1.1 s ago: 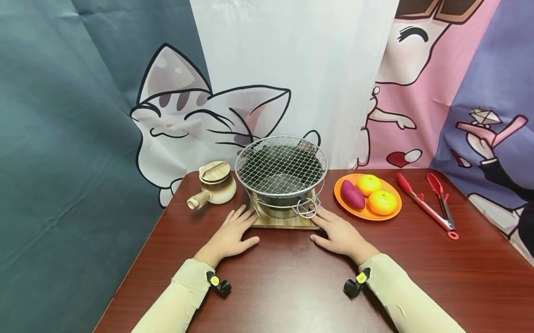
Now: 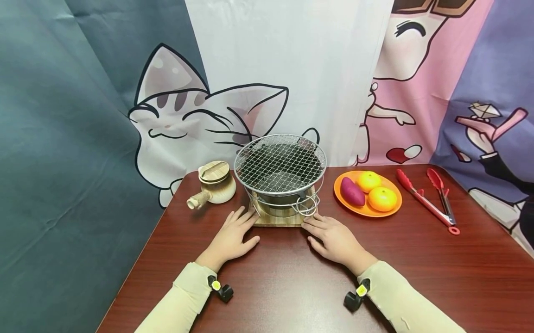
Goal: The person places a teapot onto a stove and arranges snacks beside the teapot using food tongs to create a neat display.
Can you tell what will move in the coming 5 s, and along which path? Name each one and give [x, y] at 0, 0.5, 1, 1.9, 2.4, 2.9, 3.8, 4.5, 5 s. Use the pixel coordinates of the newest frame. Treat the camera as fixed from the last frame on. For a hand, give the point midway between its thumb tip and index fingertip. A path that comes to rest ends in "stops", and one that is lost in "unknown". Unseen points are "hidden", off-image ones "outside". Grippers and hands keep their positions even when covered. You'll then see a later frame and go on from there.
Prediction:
left hand: [258, 227] [258, 227] [258, 226] [222, 191] [206, 186] [201, 188] [204, 195] stops

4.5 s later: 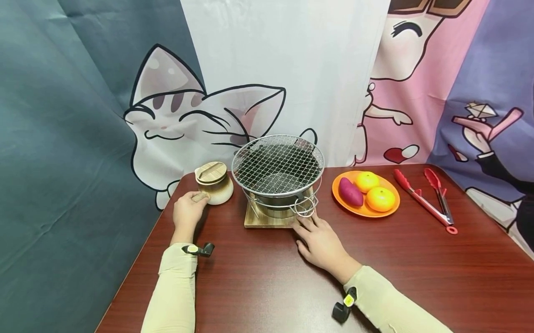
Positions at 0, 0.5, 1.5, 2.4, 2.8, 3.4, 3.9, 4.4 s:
ceramic teapot with side handle and wooden lid: [214, 184] [215, 183] [212, 176] [211, 172] [210, 167] [210, 163] [208, 158] [206, 152]
left hand: [202, 196] [202, 194] [200, 188] [198, 184] [197, 179] [195, 174] [192, 170] [191, 164]

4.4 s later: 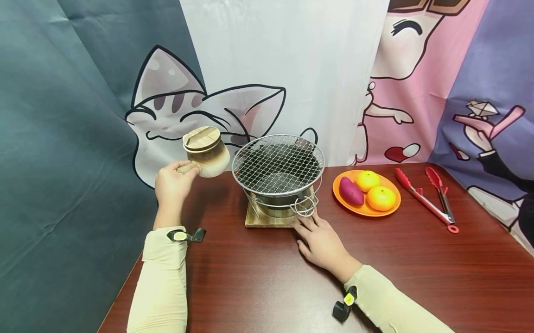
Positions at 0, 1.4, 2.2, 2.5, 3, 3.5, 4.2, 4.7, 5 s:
ceramic teapot with side handle and wooden lid: [206, 153] [211, 140] [222, 137] [226, 136] [233, 135] [239, 134] [245, 135] [249, 135] [252, 135]
left hand: [192, 165] [195, 151] [206, 148] [210, 147] [217, 146] [223, 144] [229, 144] [234, 145] [236, 146]

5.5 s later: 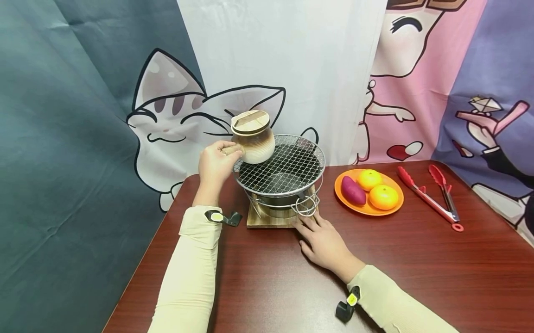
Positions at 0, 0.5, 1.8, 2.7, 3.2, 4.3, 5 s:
left hand: [237, 148] [238, 147] [212, 146] [223, 184] [244, 205] [276, 224] [279, 230]

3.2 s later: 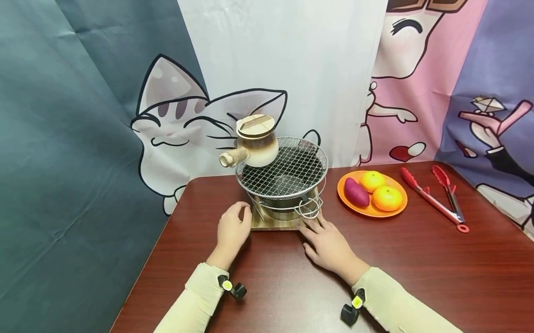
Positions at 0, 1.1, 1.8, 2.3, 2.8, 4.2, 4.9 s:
left hand: [247, 207] [279, 226] [282, 232] stops
right hand: [299, 235] [300, 235] [300, 236] [300, 235] [300, 235] [315, 229] [328, 219]

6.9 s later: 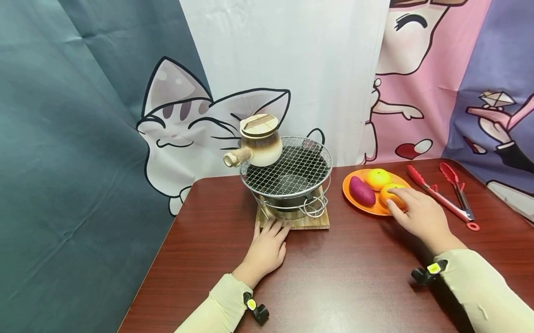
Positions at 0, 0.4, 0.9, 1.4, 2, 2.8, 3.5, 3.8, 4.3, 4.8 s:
right hand: [389, 198] [402, 196] [417, 192] [429, 192] [446, 192] [456, 199] stops

